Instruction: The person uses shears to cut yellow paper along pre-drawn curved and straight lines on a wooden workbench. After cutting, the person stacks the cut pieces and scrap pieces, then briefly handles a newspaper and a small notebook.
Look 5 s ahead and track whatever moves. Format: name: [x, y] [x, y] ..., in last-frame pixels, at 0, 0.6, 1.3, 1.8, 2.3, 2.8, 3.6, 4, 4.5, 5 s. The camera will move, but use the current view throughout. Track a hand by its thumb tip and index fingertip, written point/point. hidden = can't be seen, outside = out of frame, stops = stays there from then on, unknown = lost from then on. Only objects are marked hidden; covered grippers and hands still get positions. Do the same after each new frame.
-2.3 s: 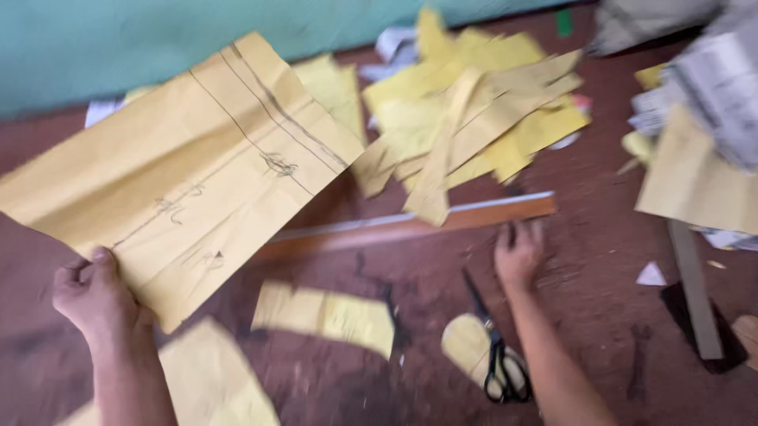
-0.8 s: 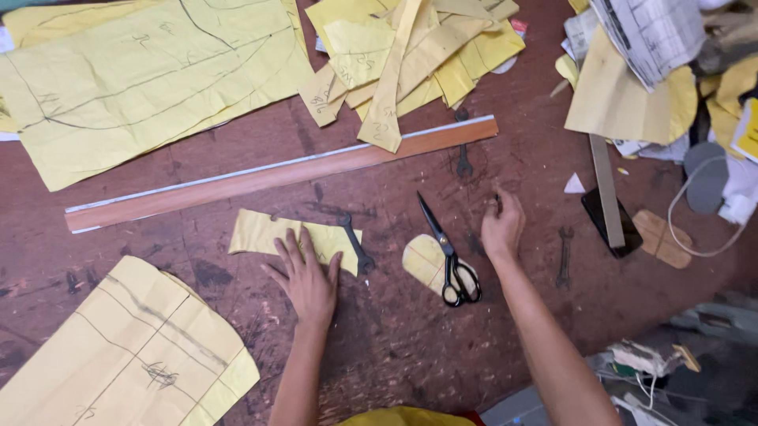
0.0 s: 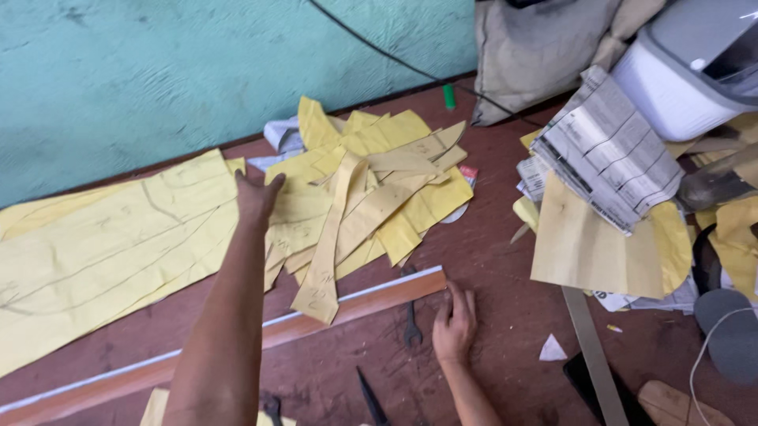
yellow pattern sheet with center line: [355, 195] [319, 128] [40, 380] outside outside outside stops
newspaper pattern with yellow band: hidden hidden hidden hidden hidden hidden [226, 140] outside outside outside
left hand: [284, 174]/[241, 164] [223, 86]/[222, 83] outside outside outside [169, 382]/[147, 360] [161, 399]/[148, 384] [121, 415]/[96, 402] outside outside
right hand: [449, 295]/[451, 277] [444, 300]/[445, 281] [454, 282]/[455, 270] outside/[306, 425] [294, 419]/[298, 411] [310, 328]/[312, 316] [268, 125]/[278, 118] outside outside outside

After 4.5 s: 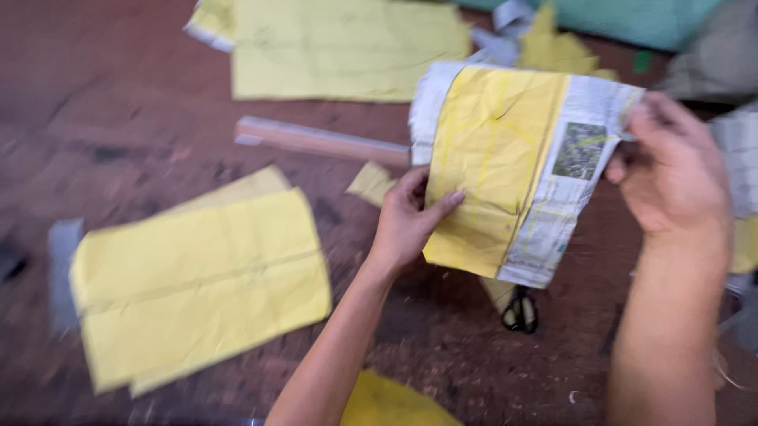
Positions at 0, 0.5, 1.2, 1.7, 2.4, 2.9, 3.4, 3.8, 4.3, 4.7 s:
newspaper pattern with yellow band: [515, 172] [253, 253] [237, 266] [305, 202] stops
small curved yellow pattern marked WS 52: [373, 183] [373, 183] [373, 183] [373, 183] [498, 189] [570, 152] [554, 139] stops
small dark wrench: [468, 237] [468, 237] [468, 237] [468, 237] [478, 224] [474, 231] [580, 239] [585, 238] [591, 237] [596, 236]
curved tan collar pattern: [614, 79] [614, 79] [614, 79] [614, 79] [614, 79] [614, 79] [614, 79] [614, 79] [647, 66] [649, 70]
left hand: [461, 193]/[453, 167] [162, 272]/[126, 254] [261, 261]/[235, 235] [434, 188]/[428, 164] [444, 208]/[440, 199] [504, 160]/[486, 133] [499, 143]/[492, 117] [455, 161]/[440, 145] [449, 163]/[434, 146] [452, 165]/[435, 147]
right hand: [649, 111]/[626, 101] [338, 265]/[360, 217] [350, 282]/[354, 252] [509, 214]/[525, 196] [483, 233]/[492, 229] [489, 245]/[492, 238] [591, 250]/[593, 243] [613, 173]/[635, 162] [573, 77]/[581, 51] [635, 68]/[653, 41]

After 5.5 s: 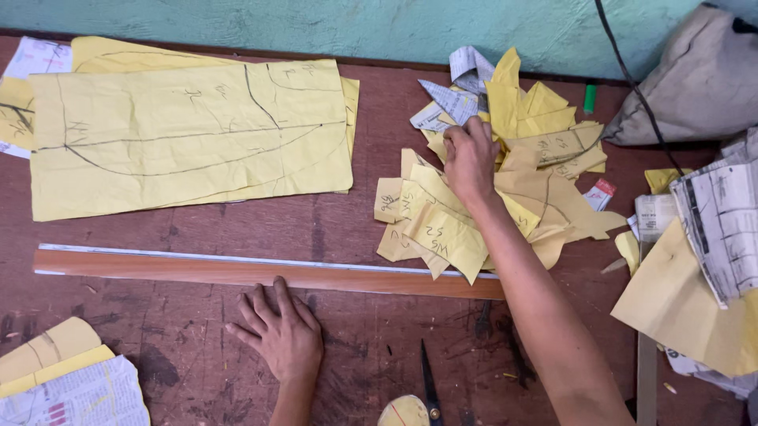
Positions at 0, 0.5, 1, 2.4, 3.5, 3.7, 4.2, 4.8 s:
tan pattern piece with curved neckline: hidden [424, 122] [404, 271] outside outside outside outside outside
left hand: [298, 301]/[278, 278] [297, 303]/[274, 278] [297, 317]/[259, 297] outside outside outside outside/[235, 410] [288, 332]/[279, 295]
right hand: [448, 147]/[446, 138] [434, 129]/[436, 121] [448, 228]/[454, 236] outside outside outside outside [349, 377]/[358, 359]

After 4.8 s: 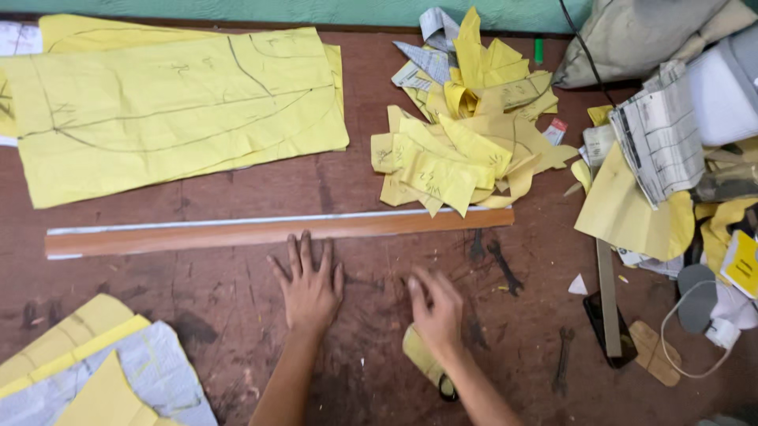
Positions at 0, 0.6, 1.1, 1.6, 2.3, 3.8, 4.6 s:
wide plain tan pattern sheet: hidden hidden hidden [465, 91] [440, 17] [139, 372] [139, 372]
left hand: [342, 267]/[328, 237] [348, 263]/[336, 235] [351, 264]/[337, 234] [347, 263]/[334, 236] [349, 265]/[332, 235] [325, 279]/[313, 254] [336, 262]/[321, 237]
right hand: [414, 280]/[417, 267] [444, 116]/[455, 100] [444, 108]/[447, 103] [446, 108]/[431, 99] outside [363, 319]/[362, 304] [449, 119]/[457, 99]

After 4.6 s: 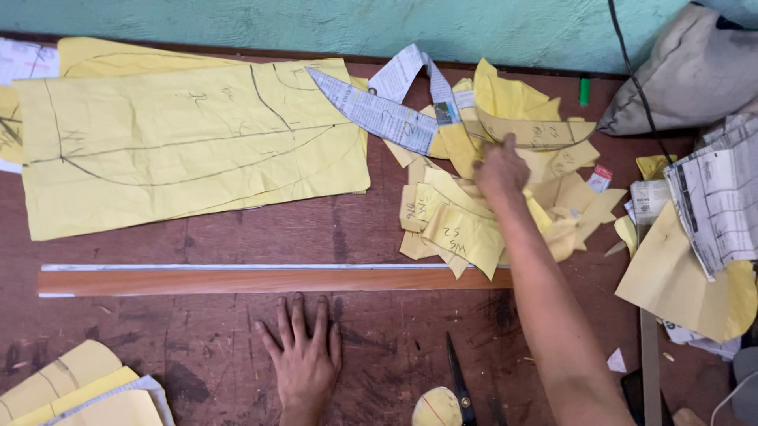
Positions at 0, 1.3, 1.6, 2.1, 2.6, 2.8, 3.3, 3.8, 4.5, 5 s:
folded yellow pattern with curved markings: hidden [536, 156] [528, 152] [510, 139] [554, 169] [540, 187] [520, 224] [433, 246] [455, 249] [463, 224]
pointed newspaper strip: [377, 114] [421, 92] [412, 100] [435, 78] [389, 107] stops
small folded tan rectangle pattern: hidden [420, 144] [420, 144] [477, 102] [448, 82] [415, 85] stops
right hand: [473, 170]/[483, 149] [463, 169]/[467, 158] [470, 162]/[467, 157] [517, 113]/[515, 107] [604, 138]/[585, 138] [606, 177]/[593, 176] [570, 177]/[577, 174] [456, 278]/[453, 231] [488, 229]/[489, 224] [517, 229]/[515, 220]

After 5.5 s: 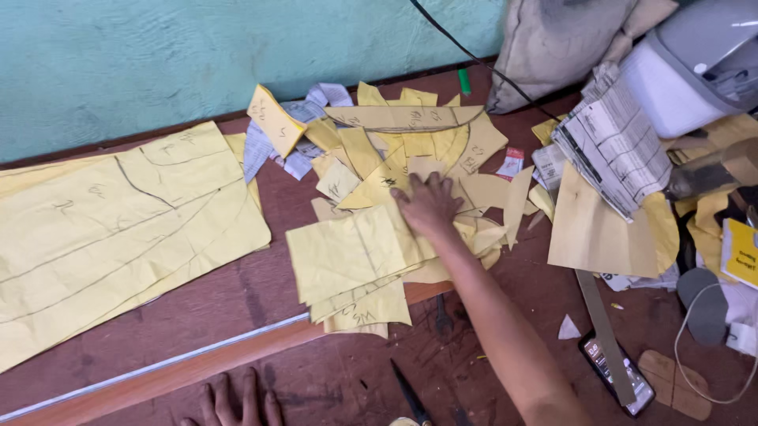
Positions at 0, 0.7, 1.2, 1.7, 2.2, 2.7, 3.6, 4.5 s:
curved tan collar pattern: [405, 117] [405, 117] [405, 117] [405, 117] [405, 117] [405, 117] [388, 122] hidden
long tan paper strip: [486, 192] [504, 114] [350, 177] [365, 189] stops
bunch of yellow and newspaper scraps: [420, 144] [420, 144] [420, 144] [420, 144] [445, 137] [442, 135] [423, 144] [377, 108]
left hand: [272, 385]/[251, 363] [266, 391]/[245, 371] [268, 392]/[252, 374] [269, 392]/[248, 372] [262, 389]/[241, 369] [262, 392]/[241, 371] [257, 393]/[238, 372] [260, 400]/[239, 377]
right hand: [394, 186]/[414, 173] [509, 113]/[511, 115] [376, 184]/[358, 173] [360, 182]/[384, 128] [425, 153]/[432, 122] [364, 191]/[365, 150] [361, 179]/[382, 140] [412, 101]/[412, 95]

